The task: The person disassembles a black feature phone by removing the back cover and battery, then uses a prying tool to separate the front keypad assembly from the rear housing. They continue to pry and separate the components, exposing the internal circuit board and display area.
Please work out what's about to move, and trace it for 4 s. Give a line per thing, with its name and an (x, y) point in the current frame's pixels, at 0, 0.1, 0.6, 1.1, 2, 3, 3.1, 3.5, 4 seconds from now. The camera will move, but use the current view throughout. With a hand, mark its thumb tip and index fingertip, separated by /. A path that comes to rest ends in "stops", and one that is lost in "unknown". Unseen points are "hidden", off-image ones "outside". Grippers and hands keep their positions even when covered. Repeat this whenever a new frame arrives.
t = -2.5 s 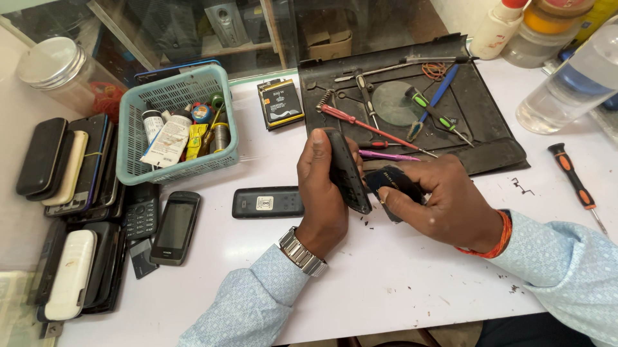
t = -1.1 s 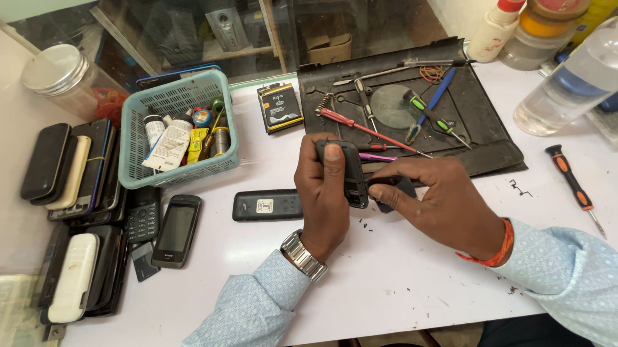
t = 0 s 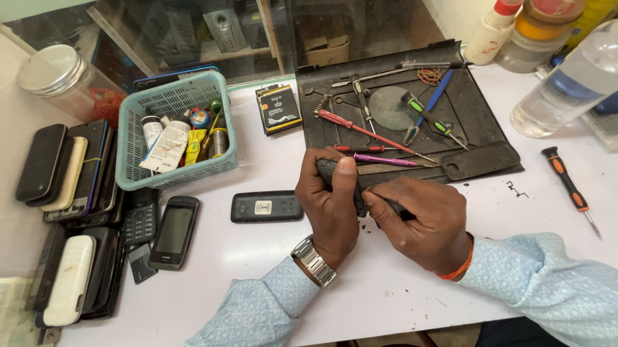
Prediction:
black feature phone: (348, 183) (348, 183) (347, 184) (348, 186) (349, 186) (360, 191) (359, 190) (343, 179) (383, 149)
black prying card with gold lettering: (394, 205) (394, 205) (396, 209) (397, 210) (399, 199) (409, 209) (409, 205) (374, 199) (412, 180)
left hand: (348, 160)/(344, 168) (347, 160)/(344, 169) (349, 161)/(344, 168) (350, 165)/(345, 172) (353, 164)/(349, 172) (353, 158)/(356, 172) (351, 156)/(356, 171) (310, 136)/(346, 151) (389, 182)/(367, 105)
right hand: (368, 196)/(372, 190) (367, 197)/(373, 190) (367, 199)/(373, 192) (368, 199)/(375, 192) (373, 199)/(378, 191) (376, 200)/(387, 192) (374, 200)/(382, 189) (366, 228)/(358, 166) (378, 184)/(364, 170)

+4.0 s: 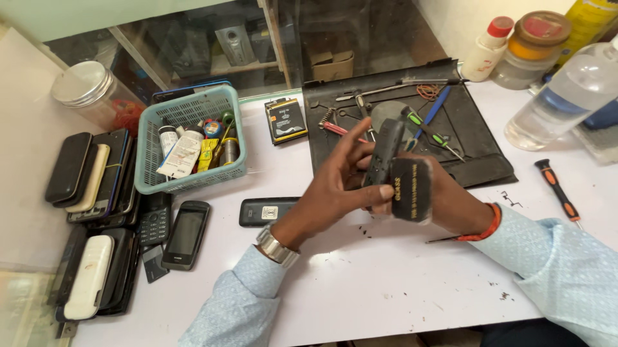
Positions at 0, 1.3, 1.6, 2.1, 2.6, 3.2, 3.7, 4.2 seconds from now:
black feature phone: (383, 159) (365, 173) (359, 170) (362, 172) (371, 175) (358, 169) (359, 171) (361, 174)
black prying card with gold lettering: (411, 189) (391, 202) (390, 195) (387, 193) (394, 186) (389, 186) (389, 187) (393, 190)
left hand: (389, 191)/(369, 118) (371, 199)/(368, 128) (365, 198)/(363, 127) (374, 194)/(361, 118) (371, 203)/(365, 126) (371, 195)/(355, 116) (369, 198)/(352, 124) (372, 195)/(356, 131)
right hand: (379, 193)/(366, 179) (369, 223)/(362, 189) (380, 219)/(364, 192) (375, 197)/(370, 139) (381, 199)/(368, 150) (378, 211)/(365, 143) (377, 210)/(364, 145) (374, 215)/(359, 158)

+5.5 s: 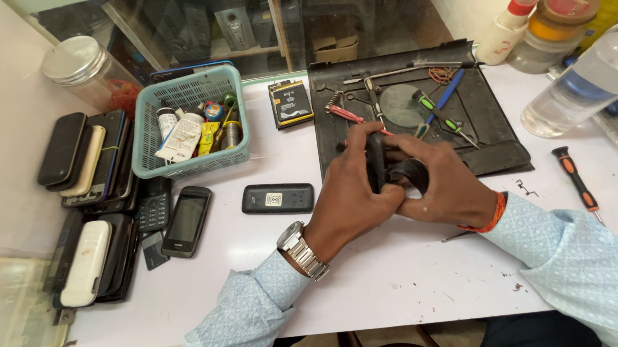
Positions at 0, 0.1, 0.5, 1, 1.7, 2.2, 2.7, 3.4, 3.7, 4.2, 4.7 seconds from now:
black feature phone: (376, 164) (375, 164) (375, 166) (370, 166) (376, 168) (389, 168) (398, 185) (395, 176) (395, 178) (392, 179) (386, 179)
black prying card with gold lettering: (407, 175) (406, 175) (396, 179) (403, 194) (412, 192) (420, 190) (436, 207) (424, 193) (431, 202) (427, 209) (425, 207)
left hand: (391, 185)/(377, 128) (392, 182)/(377, 126) (388, 180)/(373, 121) (378, 175)/(367, 127) (382, 185)/(368, 124) (399, 190)/(381, 120) (411, 196)/(386, 135) (411, 186)/(392, 130) (408, 186)/(392, 127) (405, 191)/(386, 125) (390, 188)/(385, 126)
right hand: (391, 203)/(377, 143) (391, 202)/(375, 144) (392, 201)/(377, 140) (394, 203)/(371, 136) (393, 206)/(380, 135) (410, 200)/(384, 128) (422, 204)/(380, 145) (423, 203)/(388, 139) (410, 204)/(381, 138) (411, 201)/(377, 143) (403, 197)/(381, 144)

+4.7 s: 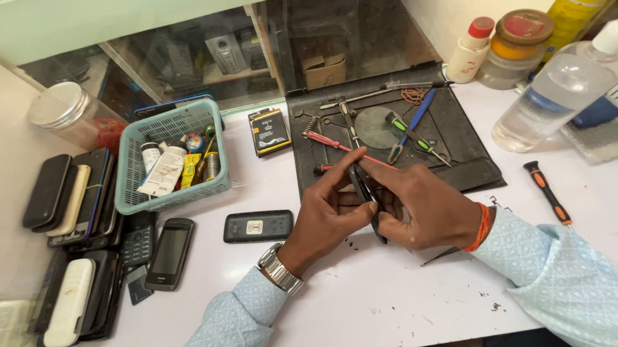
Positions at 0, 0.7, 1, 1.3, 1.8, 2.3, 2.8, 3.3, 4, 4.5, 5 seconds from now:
black feature phone: (368, 200) (366, 186) (359, 181) (353, 174) (367, 161) (370, 178) (367, 170) (371, 166) (371, 178) stops
left hand: (372, 208)/(364, 148) (370, 190)/(357, 145) (361, 181)/(345, 139) (344, 166)/(334, 139) (377, 192)/(329, 138) (383, 207)/(357, 163) (362, 181)/(372, 169) (362, 179)/(374, 173) (380, 190)/(371, 169) (370, 186)/(377, 202) (375, 190)/(377, 203)
right hand: (384, 217)/(360, 165) (384, 201)/(360, 152) (380, 198)/(363, 159) (381, 191)/(365, 162) (411, 136)/(387, 168) (403, 138)/(381, 169) (386, 176)/(397, 138) (381, 178)/(400, 148) (387, 179)/(394, 166) (380, 181)/(381, 168) (383, 182)/(381, 163)

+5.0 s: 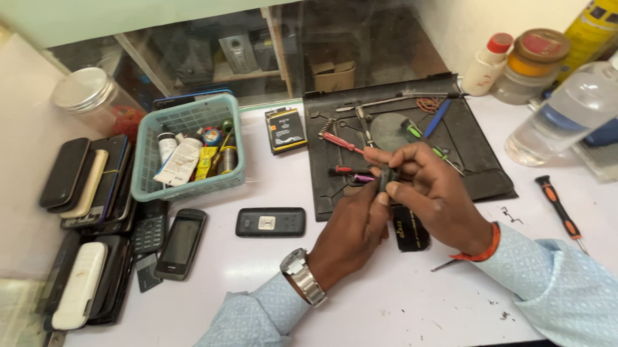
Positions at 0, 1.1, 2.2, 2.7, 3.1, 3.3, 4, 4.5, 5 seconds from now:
black feature phone: (384, 184) (383, 183) (374, 186) (373, 185) (374, 168) (363, 161) (361, 170) (361, 175) (366, 183)
left hand: (386, 194)/(386, 208) (383, 196)/(387, 191) (375, 178)/(387, 184) (375, 174)/(388, 190) (348, 151)/(369, 165) (367, 170)/(336, 132) (375, 193)/(343, 127) (378, 197)/(351, 132) (379, 202)/(351, 134)
right hand: (394, 187)/(393, 168) (390, 184)/(378, 162) (384, 202)/(370, 160) (397, 169)/(376, 156) (402, 159)/(390, 150) (394, 172)/(390, 154) (388, 199)/(378, 173) (385, 202)/(367, 171) (391, 210)/(366, 170)

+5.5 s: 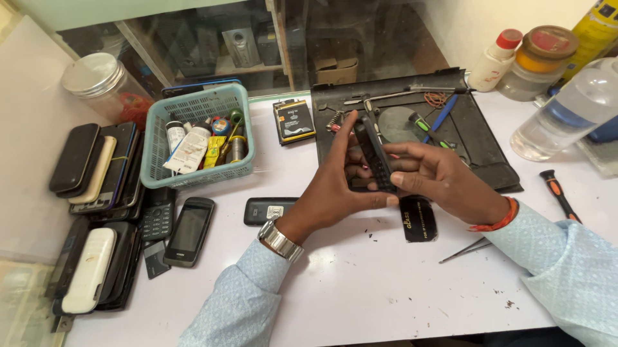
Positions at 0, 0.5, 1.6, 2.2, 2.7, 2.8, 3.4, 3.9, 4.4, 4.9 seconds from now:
black feature phone: (375, 158) (372, 165) (380, 169) (379, 170) (383, 183) (383, 183) (381, 182) stops
left hand: (391, 202)/(352, 115) (383, 207)/(362, 121) (393, 210)/(374, 127) (389, 204)/(372, 135) (390, 194)/(381, 136) (390, 197)/(382, 137) (396, 206)/(376, 138) (390, 217)/(378, 138) (389, 214)/(376, 145) (387, 216)/(374, 145)
right hand: (396, 180)/(380, 150) (387, 192)/(372, 145) (391, 196)/(374, 143) (396, 197)/(376, 144) (401, 203)/(378, 150) (403, 203)/(380, 149) (395, 200)/(375, 155) (395, 205)/(370, 153) (398, 209)/(365, 159) (403, 210)/(367, 165)

